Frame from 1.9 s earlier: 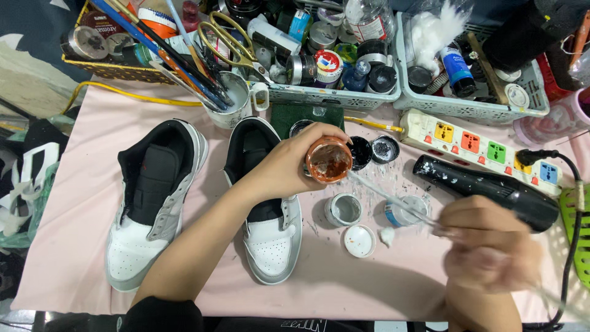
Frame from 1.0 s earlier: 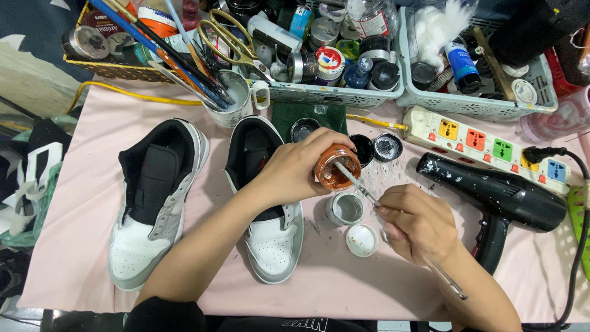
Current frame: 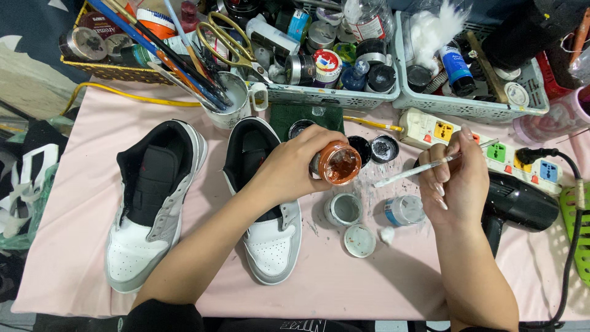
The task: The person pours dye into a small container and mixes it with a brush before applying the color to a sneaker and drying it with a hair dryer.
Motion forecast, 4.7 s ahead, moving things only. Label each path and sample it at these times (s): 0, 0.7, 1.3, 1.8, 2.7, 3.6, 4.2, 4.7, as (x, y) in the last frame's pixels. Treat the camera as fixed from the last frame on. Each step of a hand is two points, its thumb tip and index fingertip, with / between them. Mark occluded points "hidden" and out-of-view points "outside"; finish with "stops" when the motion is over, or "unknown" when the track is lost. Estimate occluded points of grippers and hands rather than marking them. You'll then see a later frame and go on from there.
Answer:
orange-brown dye jar: (336, 163) (338, 168) (337, 168) (338, 168) (336, 169) (332, 159) (327, 150) (328, 149)
thin silver paintbrush: (437, 163) (396, 225) (421, 177) (432, 165) (392, 229) (429, 191) (361, 193) (364, 191)
left hand: (333, 184)/(343, 142) (333, 190)/(344, 146) (331, 190)/(344, 146) (335, 191)/(344, 146) (334, 189)/(344, 146) (330, 183)/(336, 139) (330, 172)/(330, 128) (330, 173)/(331, 128)
right hand: (468, 131)/(454, 152) (381, 224)/(385, 215) (491, 173)/(466, 172) (463, 133)/(448, 152) (380, 219)/(376, 215) (480, 169)/(463, 184) (354, 192)/(370, 197) (352, 191)/(366, 196)

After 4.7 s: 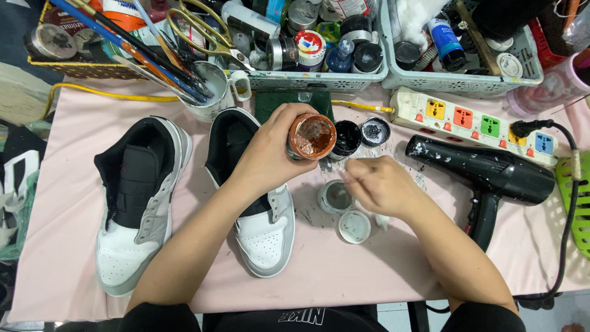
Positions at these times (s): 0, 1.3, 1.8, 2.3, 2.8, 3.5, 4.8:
orange-brown dye jar: (311, 136) (303, 159) (290, 225) (306, 237) (300, 257) (328, 236) (346, 178)
white jar lid: (354, 227) (354, 227) (347, 231) (340, 244) (316, 249) (347, 219) (356, 175)
thin silver paintbrush: (348, 178) (360, 132) (367, 120) stops
small jar of gray paint: (336, 196) (347, 174) (357, 168) stops
left hand: (315, 160)/(313, 114) (318, 173)/(303, 125) (308, 227)/(287, 192) (309, 239)/(301, 204) (307, 261)/(304, 214) (338, 249)/(319, 208) (329, 193)/(344, 139)
right hand: (340, 177)/(354, 181) (338, 144)/(353, 140) (339, 254)/(354, 203) (328, 260)/(347, 194) (320, 267)/(306, 227) (360, 200)/(335, 199) (385, 175)/(357, 160)

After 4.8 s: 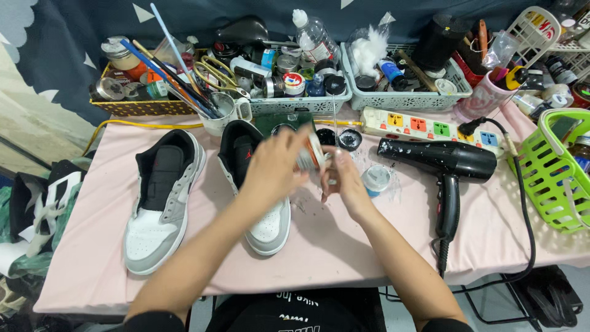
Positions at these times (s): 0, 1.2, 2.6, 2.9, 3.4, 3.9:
orange-brown dye jar: (309, 152) (299, 64) stops
white jar lid: (316, 150) (293, 62) stops
thin silver paintbrush: (335, 124) (330, 129) (330, 196) (333, 196) (342, 189) (335, 191)
small jar of gray paint: (331, 167) (330, 167) (294, 168) stops
left hand: (303, 178)/(306, 130) (338, 181)/(312, 169) (293, 183)/(290, 151) stops
right hand: (341, 156)/(323, 153) (322, 115)/(340, 96) (316, 189)/(315, 185) (312, 189)/(318, 188) (321, 180)/(322, 180) (317, 184)/(318, 183)

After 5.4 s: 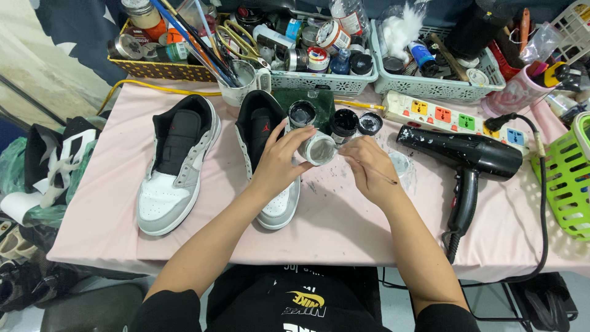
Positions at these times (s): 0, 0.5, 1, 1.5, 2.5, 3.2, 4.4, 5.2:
thin silver paintbrush: (364, 166) (359, 161) (359, 162) (362, 167) (358, 173) (358, 174) (357, 179) (353, 170)
right hand: (346, 156)/(347, 155) (346, 156)/(347, 156) (345, 158)/(347, 159) (343, 161)/(347, 158) (342, 164)/(346, 160) (341, 165)/(344, 161) (338, 168)/(343, 164) (344, 161)/(345, 161)

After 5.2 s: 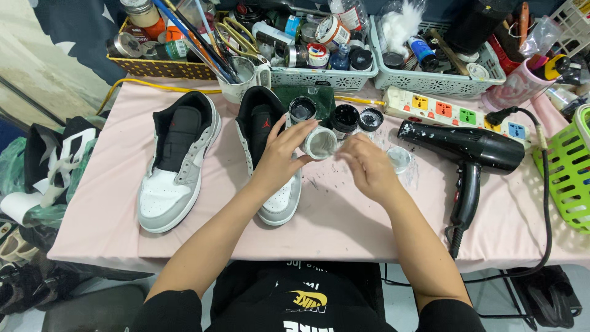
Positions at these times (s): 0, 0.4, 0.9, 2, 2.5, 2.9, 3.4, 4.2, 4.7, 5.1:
thin silver paintbrush: (352, 162) (366, 159) (360, 155) (358, 161) (356, 162) (354, 170) (355, 164) (360, 164) (357, 161) (361, 152)
left hand: (315, 159)/(317, 122) (316, 161)/(317, 124) (319, 164)/(319, 125) (318, 164)/(317, 129) (315, 162)/(312, 132) (314, 163)/(313, 133) (312, 161)/(314, 134) (314, 160)/(314, 131) (314, 157)/(314, 122) (313, 159)/(316, 125)

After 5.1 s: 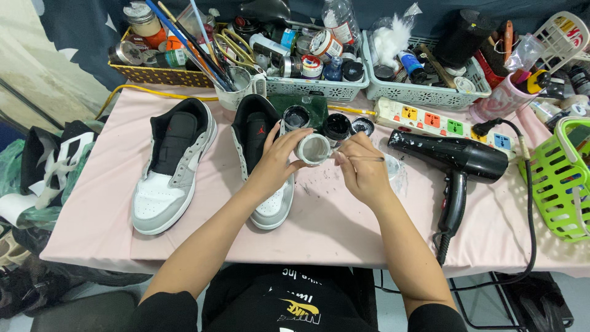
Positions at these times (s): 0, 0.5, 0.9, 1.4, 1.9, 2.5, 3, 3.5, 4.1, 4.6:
thin silver paintbrush: (353, 158) (372, 158) (354, 163) (361, 168) (352, 166) (344, 171) (352, 174) (345, 178) (348, 182) (351, 183)
right hand: (334, 154)/(337, 158) (353, 148)/(352, 157) (336, 162)/(335, 160) (341, 158)/(342, 159) (334, 163)/(336, 163) (333, 164)/(337, 164) (332, 162)/(336, 161) (332, 166)/(338, 168) (331, 167)/(334, 164) (336, 172)/(340, 171)

